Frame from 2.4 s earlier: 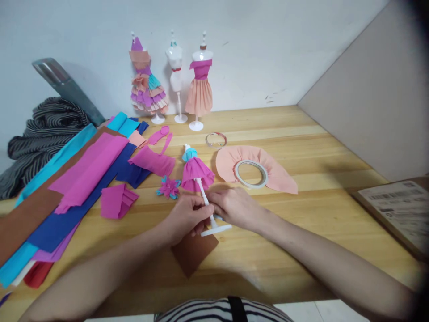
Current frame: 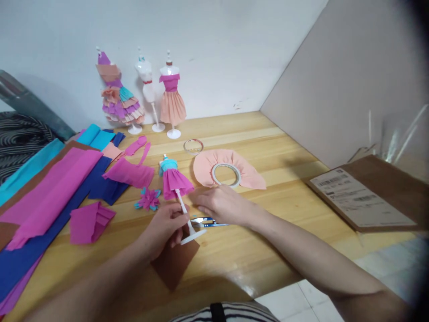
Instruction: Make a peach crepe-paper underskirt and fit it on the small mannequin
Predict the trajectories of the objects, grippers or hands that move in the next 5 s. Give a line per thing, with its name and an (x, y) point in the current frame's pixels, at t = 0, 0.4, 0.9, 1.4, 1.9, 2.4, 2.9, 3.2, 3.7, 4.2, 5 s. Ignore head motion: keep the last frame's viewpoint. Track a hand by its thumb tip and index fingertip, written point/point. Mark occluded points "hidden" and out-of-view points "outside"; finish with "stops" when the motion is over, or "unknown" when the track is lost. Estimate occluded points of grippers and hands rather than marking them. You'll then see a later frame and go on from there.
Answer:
small mannequin in teal top and magenta skirt: (176, 190) (176, 190) (181, 223) stops
tape roll with pleated peach crepe paper: (227, 170) (223, 169) (222, 164) (235, 175) (234, 177) (229, 142) (226, 137) (220, 147) (211, 171) (204, 168) (192, 161)
left hand: (196, 214)/(192, 218) (188, 214)/(182, 233) (189, 199)/(195, 193) (218, 151)/(215, 154) (222, 150)/(212, 155) (222, 144)/(226, 152) (217, 169)/(227, 178) (203, 159)/(204, 169) (207, 167)/(207, 177) (207, 185)/(207, 193) (198, 198)/(210, 187)
right hand: (200, 205)/(200, 206) (227, 187)/(227, 186) (232, 173)/(237, 176) (237, 165)/(246, 167) (244, 165)/(249, 170) (253, 134)/(250, 144) (222, 162)/(234, 165) (218, 175)/(228, 179) (216, 183)/(225, 184) (217, 185)/(219, 182) (202, 186)/(212, 183)

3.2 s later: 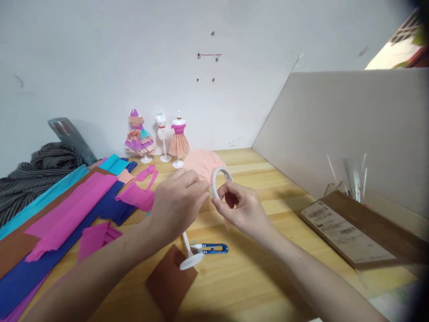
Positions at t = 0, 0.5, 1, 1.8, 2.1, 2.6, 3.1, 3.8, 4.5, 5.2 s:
tape roll with pleated peach crepe paper: (214, 178) (208, 195) (202, 193) (194, 186) (196, 189) (189, 183) (196, 184) (194, 185) (190, 189) (189, 185)
left hand: (202, 186)/(203, 193) (204, 191)/(204, 199) (205, 206)/(205, 213) (198, 214)/(207, 206) (196, 204)/(201, 203) (197, 205)/(197, 215) (193, 205)/(184, 218) (191, 208)/(192, 216) (192, 214)/(198, 220) (191, 195)/(195, 196)
right hand: (214, 199)/(221, 203) (211, 203)/(218, 206) (211, 204)/(214, 204) (200, 205)/(209, 205) (205, 194)/(207, 198) (201, 198)/(197, 195) (213, 195)/(203, 193) (212, 192)/(206, 192) (212, 197)/(206, 202) (208, 194)/(193, 189)

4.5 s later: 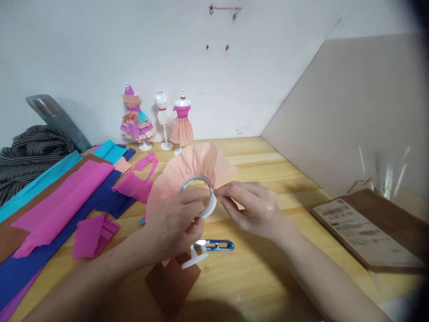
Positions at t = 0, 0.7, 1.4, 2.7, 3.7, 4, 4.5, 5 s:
tape roll with pleated peach crepe paper: (195, 185) (195, 181) (203, 189) (234, 155) (205, 181) (203, 189) (201, 193) (202, 187)
left hand: (198, 214)/(204, 222) (197, 192)/(201, 193) (195, 191)/(197, 192) (191, 218)/(186, 207) (193, 190)/(200, 194) (193, 189)/(200, 190) (194, 189)/(198, 189) (194, 196)/(195, 199)
right hand: (221, 195)/(214, 200) (219, 194)/(200, 185) (223, 182)/(217, 176) (246, 172)/(243, 162) (211, 207)/(224, 215) (206, 210)/(220, 213) (206, 211)/(212, 215) (208, 209)/(222, 212)

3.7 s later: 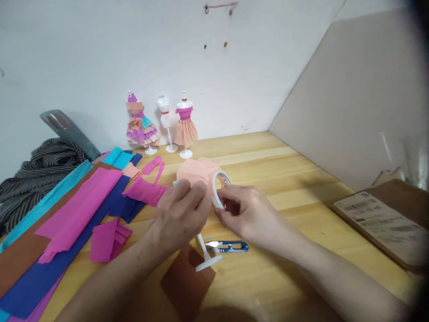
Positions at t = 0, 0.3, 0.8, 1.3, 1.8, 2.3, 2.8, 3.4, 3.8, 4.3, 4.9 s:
tape roll with pleated peach crepe paper: (212, 182) (211, 190) (210, 195) (210, 188) (213, 184) (217, 182) (213, 183) (212, 184) (209, 185) stops
left hand: (202, 192)/(208, 195) (201, 190)/(208, 191) (202, 191)/(206, 190) (203, 197)/(204, 201) (201, 200)/(201, 213) (203, 199)/(202, 215) (202, 192)/(206, 203) (205, 198)/(208, 198) (200, 198)/(200, 210) (199, 192)/(199, 204) (200, 198)/(201, 206)
right hand: (221, 208)/(235, 216) (216, 211)/(231, 214) (216, 213)/(223, 216) (218, 210)/(233, 213) (216, 210)/(218, 219) (215, 208)/(217, 220) (218, 207)/(224, 217) (217, 206)/(227, 216) stops

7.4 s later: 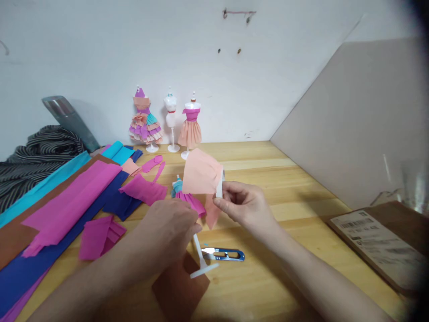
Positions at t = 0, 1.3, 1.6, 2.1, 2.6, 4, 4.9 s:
tape roll with pleated peach crepe paper: (210, 182) (230, 178) (230, 180) (229, 180) (226, 183) (234, 182) (229, 184)
left hand: (196, 218)/(190, 233) (224, 206)/(233, 212) (225, 212)/(231, 215) (221, 202)/(227, 203) (220, 210)/(222, 214) (220, 209)/(224, 217) (219, 215)/(220, 221)
right hand: (213, 199)/(218, 203) (236, 170)/(243, 176) (235, 171)/(243, 175) (236, 172)/(241, 176) (237, 177)/(241, 180) (245, 182)/(241, 184) (245, 174)/(252, 178)

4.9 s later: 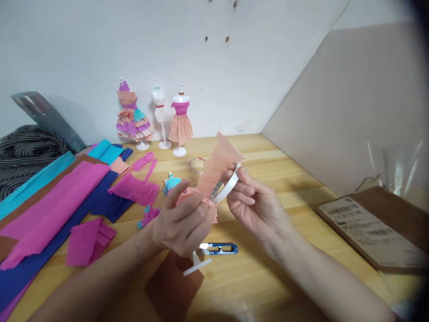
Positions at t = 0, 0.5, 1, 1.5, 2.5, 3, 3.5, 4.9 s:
tape roll with pleated peach crepe paper: (218, 179) (221, 176) (224, 175) (227, 173) (226, 167) (225, 168) (225, 169) (233, 175)
right hand: (234, 168)/(241, 172) (241, 169)/(243, 174) (244, 176)/(243, 179) (245, 176)/(241, 179) (255, 177)/(255, 173) (256, 180)/(254, 176) (255, 183)/(254, 180) (253, 163)/(248, 162)

